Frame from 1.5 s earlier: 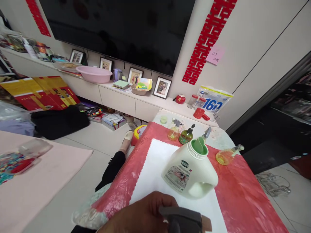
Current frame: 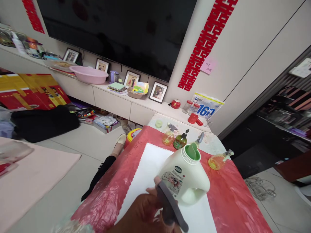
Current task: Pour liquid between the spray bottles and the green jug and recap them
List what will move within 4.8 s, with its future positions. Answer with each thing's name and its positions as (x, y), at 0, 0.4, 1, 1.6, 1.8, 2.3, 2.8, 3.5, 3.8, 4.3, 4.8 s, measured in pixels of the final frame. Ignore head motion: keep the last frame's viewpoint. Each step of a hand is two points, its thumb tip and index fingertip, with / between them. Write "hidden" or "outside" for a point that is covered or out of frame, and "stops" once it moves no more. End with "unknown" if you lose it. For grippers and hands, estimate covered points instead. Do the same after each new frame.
pink translucent spray bottle body: hidden hidden hidden (221, 159) (219, 158) (217, 156) (216, 154) (217, 152) stops
grey and pink spray head: (170, 204) (132, 156) (145, 170) stops
left hand: (174, 231)/(178, 208) (136, 168)/(138, 156) (150, 179)/(151, 173) stops

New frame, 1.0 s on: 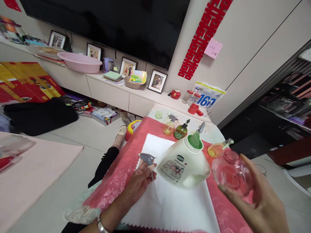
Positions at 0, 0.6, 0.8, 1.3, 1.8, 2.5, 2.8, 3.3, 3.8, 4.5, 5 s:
pink translucent spray bottle body: hidden (224, 149) (222, 147) (220, 145) (219, 143) (220, 142) (221, 142) (221, 141) (222, 141) (222, 140) (223, 138)

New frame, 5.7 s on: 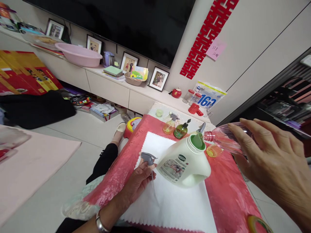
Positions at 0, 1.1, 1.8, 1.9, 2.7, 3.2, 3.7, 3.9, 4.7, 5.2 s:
pink translucent spray bottle body: (227, 138) (228, 136) (227, 134) (227, 134) (225, 132) (224, 131) (224, 131) (224, 131) (235, 168) (183, 213)
grey and pink spray head: (148, 159) (148, 159) (148, 159) (148, 159) (148, 158) (148, 158) (148, 158) (148, 158) (148, 159) (137, 152)
left hand: (152, 167)/(154, 161) (152, 167)/(154, 161) (152, 168)/(154, 161) (152, 168)/(154, 161) (152, 167)/(154, 161) (152, 167)/(154, 161) (152, 168)/(154, 162) (152, 168)/(154, 161) (153, 168)/(154, 161) (143, 158)/(143, 155)
right hand: (241, 145)/(231, 128) (242, 140)/(230, 127) (243, 141)/(229, 125) (242, 141)/(228, 125) (244, 141)/(226, 124) (242, 139)/(223, 124) (237, 137)/(222, 125) (239, 137)/(222, 124) (224, 179)/(235, 150) (185, 226)/(190, 198)

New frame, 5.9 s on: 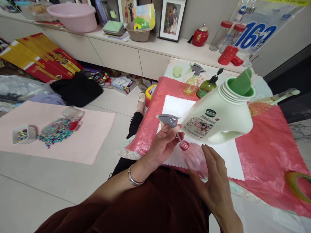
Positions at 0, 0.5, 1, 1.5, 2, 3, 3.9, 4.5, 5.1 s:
pink translucent spray bottle body: (195, 157) (192, 157) (192, 158) (190, 159) (187, 157) stops
grey and pink spray head: (169, 121) (177, 128) (178, 128) (179, 128) (182, 121) (180, 124) stops
left hand: (177, 132)/(176, 123) (184, 139)/(185, 133) (184, 140)/(186, 131) (185, 140)/(187, 130) (187, 134)/(190, 128) (184, 137)/(189, 128) (186, 137)/(185, 130) stops
right hand: (194, 165)/(203, 146) (189, 164)/(201, 145) (189, 166)/(201, 145) (192, 167)/(199, 146) (191, 165)/(194, 144) stops

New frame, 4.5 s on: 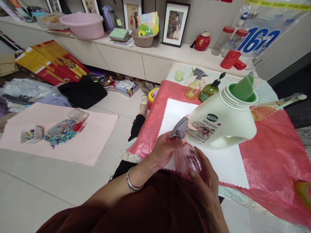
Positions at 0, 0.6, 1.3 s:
left hand: (188, 141)/(185, 134) (187, 141)/(185, 135) (187, 143)/(182, 140)

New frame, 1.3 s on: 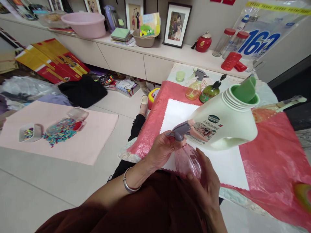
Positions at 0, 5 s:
grey and pink spray head: (181, 131) (222, 78)
yellow ribbed spray bottle body: (262, 114) (267, 124)
grey and pale green spray head: (291, 102) (303, 113)
left hand: (188, 143)/(183, 140) (173, 129)/(177, 125)
right hand: (189, 171)/(198, 150) (265, 118)/(270, 120)

